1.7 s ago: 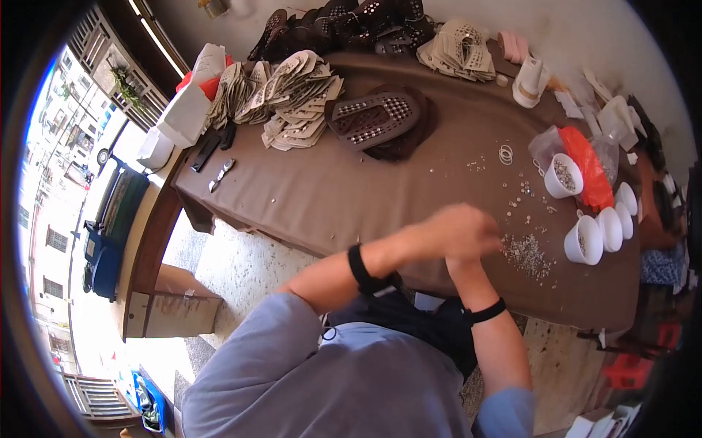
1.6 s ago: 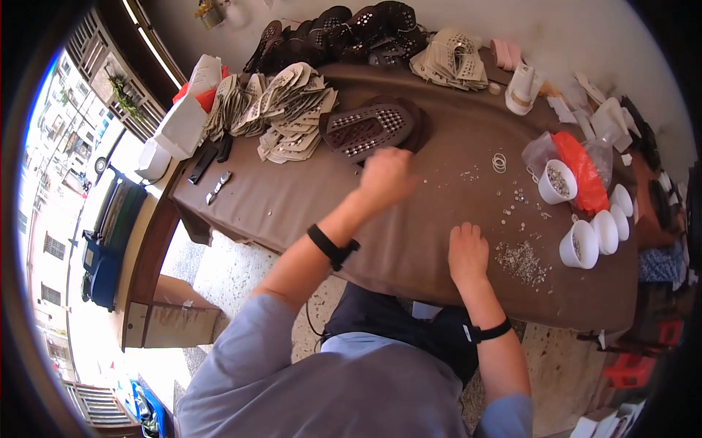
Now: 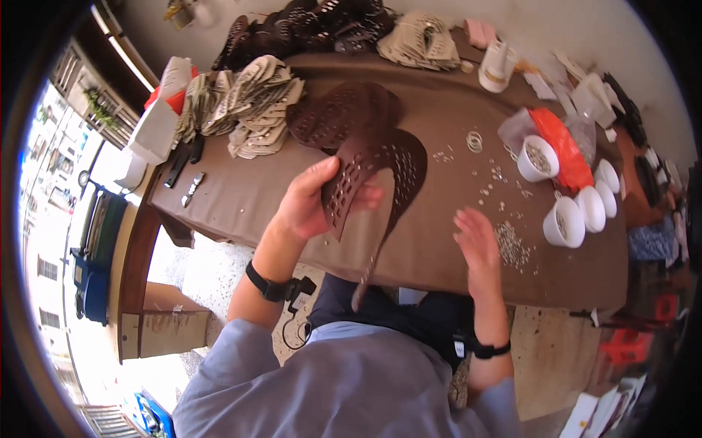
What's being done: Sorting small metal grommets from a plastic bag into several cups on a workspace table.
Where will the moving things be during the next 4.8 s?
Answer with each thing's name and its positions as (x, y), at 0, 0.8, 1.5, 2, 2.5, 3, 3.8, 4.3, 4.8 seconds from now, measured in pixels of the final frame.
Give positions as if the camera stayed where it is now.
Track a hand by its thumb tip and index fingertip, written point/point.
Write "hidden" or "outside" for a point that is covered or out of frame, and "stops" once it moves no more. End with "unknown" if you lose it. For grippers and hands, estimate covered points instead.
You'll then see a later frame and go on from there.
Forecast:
brown perforated U-shaped shoe upper: (384, 162) (431, 227) (432, 227) (424, 212) (429, 220) stops
left hand: (324, 158)/(361, 157) (383, 211)/(387, 210) (384, 213)/(391, 193) (436, 262)/(446, 231) (416, 276)/(438, 250) (434, 285)/(445, 243) (439, 268)/(450, 237) (445, 273)/(451, 237) (445, 271)/(450, 236)
right hand: (463, 239)/(466, 221) (451, 252)/(467, 230) (433, 255)/(438, 250) (488, 265)/(491, 261) (511, 271)/(513, 266) (521, 257)/(523, 254) (520, 234)/(521, 235) (522, 233)/(524, 232) (524, 218)/(524, 216)

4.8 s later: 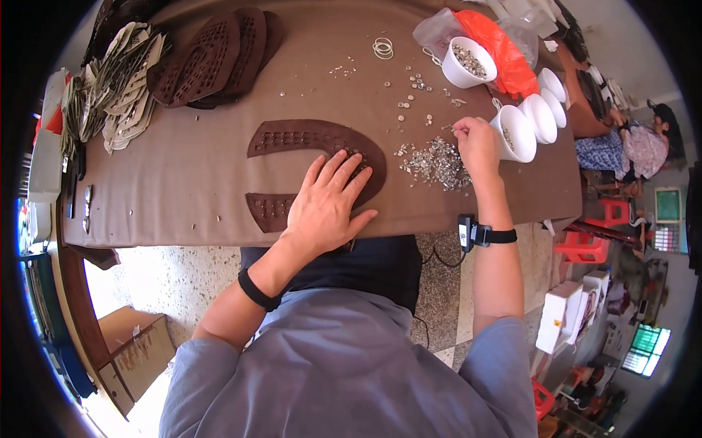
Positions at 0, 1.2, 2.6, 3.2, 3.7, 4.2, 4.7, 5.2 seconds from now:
left hand: (370, 211)/(368, 169) (366, 222)/(366, 193) (366, 219)/(365, 193) (368, 219)/(366, 193) (362, 217)/(363, 192) (356, 218)/(359, 193) (352, 210)/(358, 192) (351, 211)/(357, 194)
right hand: (457, 130)/(457, 128) (374, 173)/(376, 172) (371, 168)/(373, 171) (371, 169)/(373, 172) (367, 171)/(369, 173) (361, 174)/(368, 173) (383, 168)/(388, 168) (505, 139)/(512, 138)

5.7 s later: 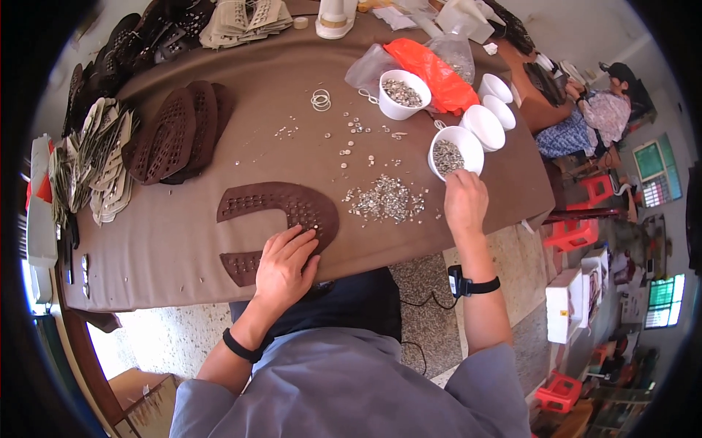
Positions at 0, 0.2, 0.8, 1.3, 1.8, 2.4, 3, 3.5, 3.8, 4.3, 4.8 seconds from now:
white cup of small grommets: (455, 153) (456, 156) (455, 154) (435, 132) stops
white cup with a few metal pieces: (496, 89) (496, 89) (496, 89) (496, 89) (496, 89) (496, 89) (496, 88) (511, 97) (529, 116) (528, 145) (535, 143)
left hand: (315, 259)/(315, 243) (313, 258)/(313, 243) (312, 256)/(313, 240) (312, 256)/(313, 242) (308, 258)/(310, 244) (299, 265)/(303, 247) (295, 273)/(298, 256) (296, 275)/(297, 258) (296, 271)/(297, 253) (295, 268)/(297, 250) (300, 268)/(303, 249)
right hand: (452, 183)/(450, 182) (451, 188)/(449, 187) (452, 185)/(450, 185) (435, 153)/(434, 151) (482, 155)/(488, 152) (501, 141)/(502, 139) (505, 94)/(501, 100) (520, 105)/(517, 116) (537, 126)/(534, 136) (529, 154)/(529, 164) (499, 136)/(500, 137)

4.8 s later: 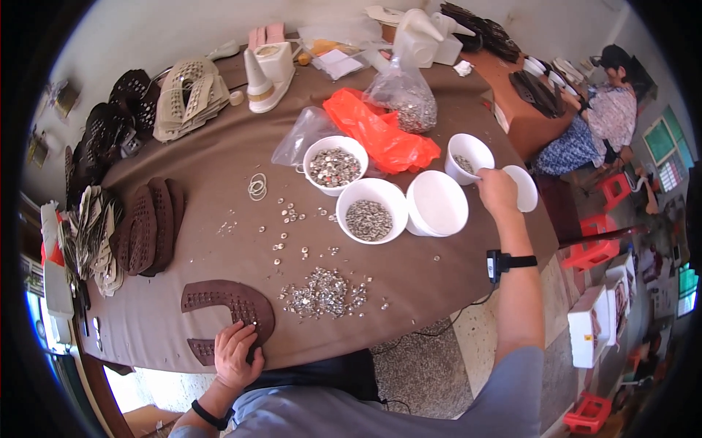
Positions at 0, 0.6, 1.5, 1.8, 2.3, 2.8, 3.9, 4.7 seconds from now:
stack of empty white cups: (437, 204) (437, 204) (437, 204) (437, 204) (439, 201) (450, 216) stops
red plastic bag: (380, 134) (376, 129) (382, 123) (384, 127) (384, 127) (384, 127) (367, 121) (407, 102)
right hand: (478, 182)/(481, 182) (418, 155)/(419, 134) (427, 131)/(432, 127) (457, 159)/(469, 152) (458, 208)/(462, 210) (468, 211)/(484, 202) (370, 163)/(380, 144) (465, 87)/(459, 81)

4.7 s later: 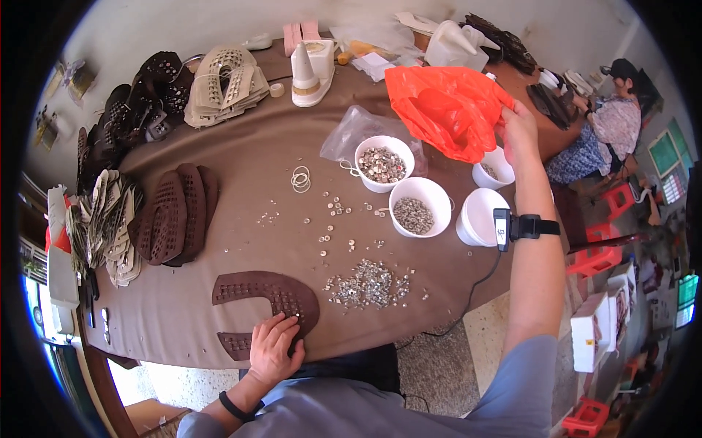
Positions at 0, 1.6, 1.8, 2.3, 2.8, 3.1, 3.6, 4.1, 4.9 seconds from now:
red plastic bag: (448, 109) (228, 305) (215, 313) (261, 291) (244, 296) (272, 288) (247, 320) (265, 317) (273, 325)
left hand: (298, 342)/(297, 329) (215, 317)/(228, 289) (211, 329)/(224, 298) (239, 340)/(237, 313) (232, 332)/(236, 322) (245, 332)/(247, 314) (252, 337)/(249, 316) (245, 355)/(244, 340) (241, 353)/(227, 368)
right hand: (499, 101)/(493, 95) (258, 376)/(261, 322) (241, 368)/(238, 322) (283, 322)/(291, 279) (270, 332)/(273, 300) (305, 321)/(314, 278) (277, 378)/(261, 315) (337, 314)/(337, 289) (334, 291)/(342, 277)

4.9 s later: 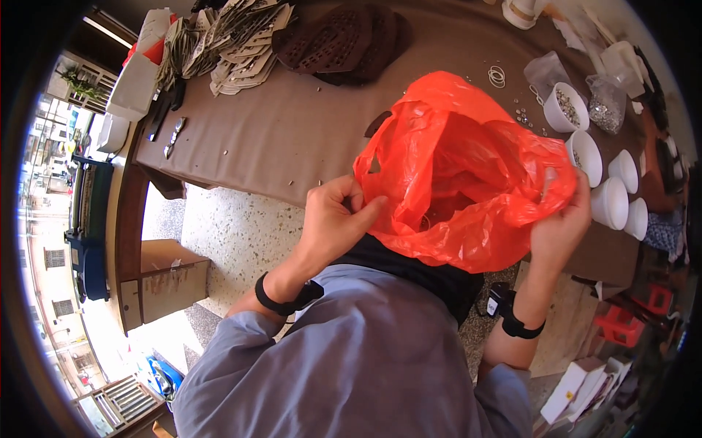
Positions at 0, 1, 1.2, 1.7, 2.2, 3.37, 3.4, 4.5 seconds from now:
red plastic bag: (461, 177) (436, 175) (445, 174) (443, 179) (434, 183) (486, 139) (492, 134) (627, 94)
left hand: (379, 200)/(351, 211) (357, 200)/(340, 207) (375, 206)/(346, 185) (369, 214)/(368, 201) (359, 205)/(352, 174) (372, 149)/(386, 101) (376, 142)/(391, 97) (578, 60)/(576, 62)
right hand: (545, 172)/(552, 166) (438, 280)/(451, 197) (429, 277)/(438, 211) (424, 260)/(442, 226) (444, 240)/(456, 204) (500, 186)/(533, 157) (502, 181)/(535, 155) (630, 134)/(640, 120)

